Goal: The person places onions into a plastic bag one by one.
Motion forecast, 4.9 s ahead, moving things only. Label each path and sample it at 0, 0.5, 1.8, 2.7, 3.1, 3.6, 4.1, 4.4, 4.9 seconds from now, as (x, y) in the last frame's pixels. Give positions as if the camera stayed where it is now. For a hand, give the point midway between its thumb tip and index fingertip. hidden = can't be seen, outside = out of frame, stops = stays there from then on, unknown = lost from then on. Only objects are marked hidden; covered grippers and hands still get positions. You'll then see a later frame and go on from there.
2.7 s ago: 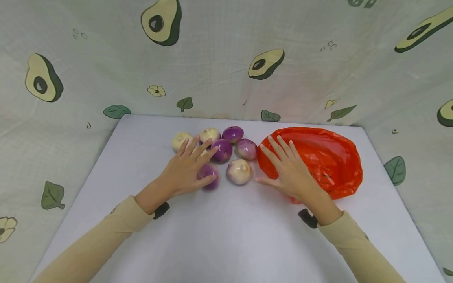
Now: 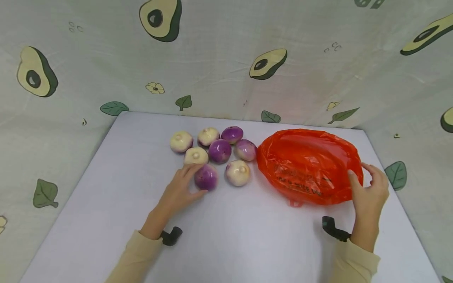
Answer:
purple and white onion: (206, 178) (206, 178) (206, 177) (241, 168) (272, 163) (290, 163) (288, 166) (286, 166) (280, 171)
left hand: (205, 179) (206, 179) (212, 177) (242, 168) (277, 163) (298, 163) (293, 164) (285, 162) (285, 164)
right hand: (366, 168) (367, 174) stops

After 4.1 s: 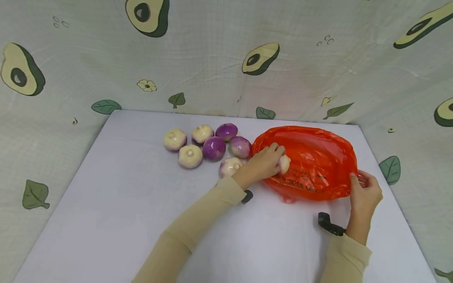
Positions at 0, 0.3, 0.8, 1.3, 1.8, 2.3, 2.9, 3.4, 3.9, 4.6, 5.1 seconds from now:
purple and white onion: (281, 164) (280, 163) (272, 167) stops
left hand: (287, 161) (280, 159) (279, 161) (285, 163) (268, 165) (244, 165) (227, 168) (227, 169) (231, 169) stops

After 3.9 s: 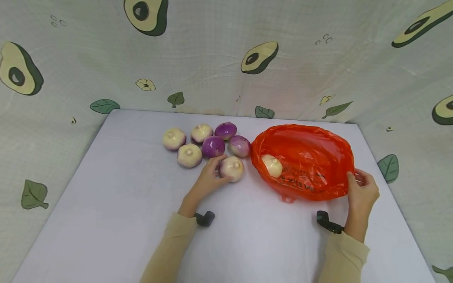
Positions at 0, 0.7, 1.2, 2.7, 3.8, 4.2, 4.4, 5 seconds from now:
purple and white onion: (231, 169) (231, 169) (232, 169) (265, 162) (295, 166) (295, 168) (296, 170) (310, 172)
left hand: (231, 168) (231, 169) (230, 169) (265, 163) (300, 165) (302, 169) stops

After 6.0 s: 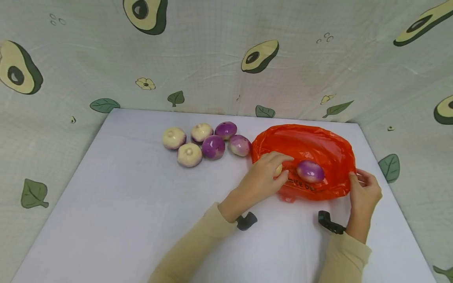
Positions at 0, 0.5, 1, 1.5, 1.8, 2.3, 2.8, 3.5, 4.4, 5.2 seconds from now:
left hand: (293, 168) (261, 161) (226, 155) (203, 156) (194, 153) (188, 153) stops

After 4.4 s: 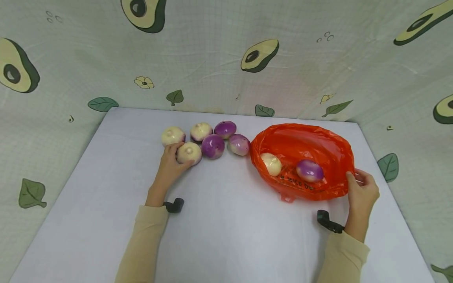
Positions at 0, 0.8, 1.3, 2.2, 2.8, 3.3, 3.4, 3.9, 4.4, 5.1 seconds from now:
purple and white onion: (189, 154) (189, 156) (190, 160) (192, 164) (215, 158) (236, 154) (243, 155) (269, 154) (286, 158) (293, 161)
left hand: (187, 153) (187, 155) (187, 159) (190, 163) (213, 158) (235, 154) (241, 154) (271, 154) (290, 157) (299, 158)

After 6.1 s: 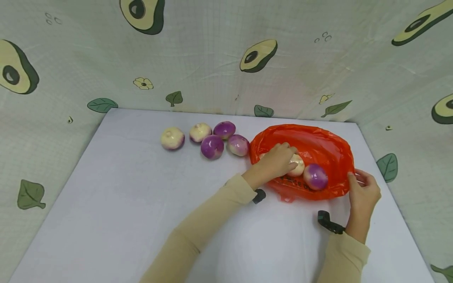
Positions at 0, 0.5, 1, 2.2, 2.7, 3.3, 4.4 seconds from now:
left hand: (301, 161) (296, 158) (271, 159) (213, 150) (207, 145) (209, 143) (212, 144)

